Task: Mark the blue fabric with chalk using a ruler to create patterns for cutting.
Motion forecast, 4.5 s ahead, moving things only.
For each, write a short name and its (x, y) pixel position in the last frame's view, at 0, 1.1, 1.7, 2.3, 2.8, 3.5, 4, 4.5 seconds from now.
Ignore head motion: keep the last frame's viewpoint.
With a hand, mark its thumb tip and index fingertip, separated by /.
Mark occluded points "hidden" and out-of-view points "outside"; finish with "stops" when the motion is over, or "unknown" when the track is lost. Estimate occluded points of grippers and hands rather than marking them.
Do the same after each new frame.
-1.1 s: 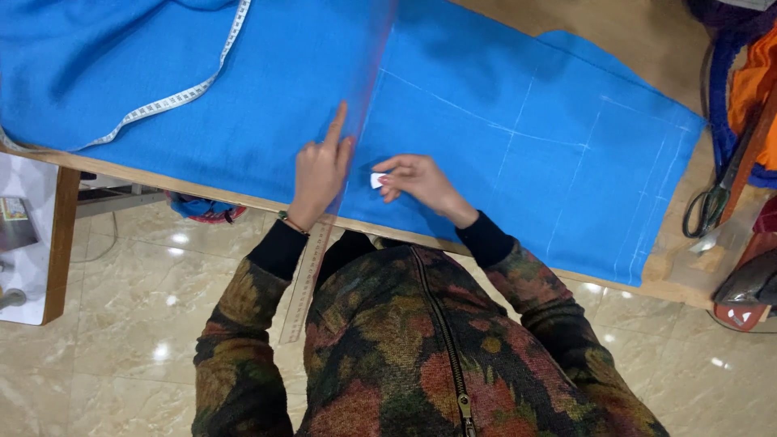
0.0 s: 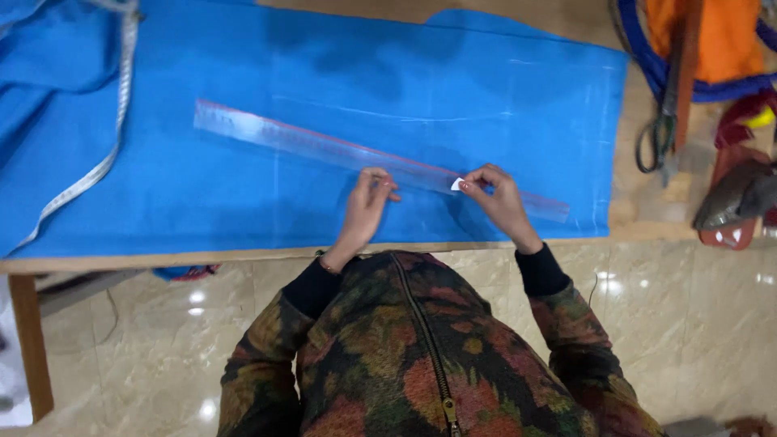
clear plastic ruler with red stripe: (381, 161) (460, 149) (444, 137) (431, 137) (426, 137) (425, 138) (431, 139) (437, 140)
white tailor's chalk: (458, 185) (511, 159) (500, 144) (401, 110) hidden hidden hidden (484, 159)
left hand: (385, 182)/(386, 181) (370, 160)/(340, 133) (349, 150)/(315, 123) (389, 158)/(366, 128) (397, 169)/(379, 130) (398, 172)/(382, 133) (396, 172)/(384, 133) (394, 143)/(375, 117)
right hand: (457, 187)/(460, 188) (513, 158)/(514, 155) (501, 140)/(502, 143) (396, 113)/(404, 112) (389, 102)/(394, 116) (379, 126)/(394, 121) (417, 114)/(424, 111) (483, 155)/(489, 155)

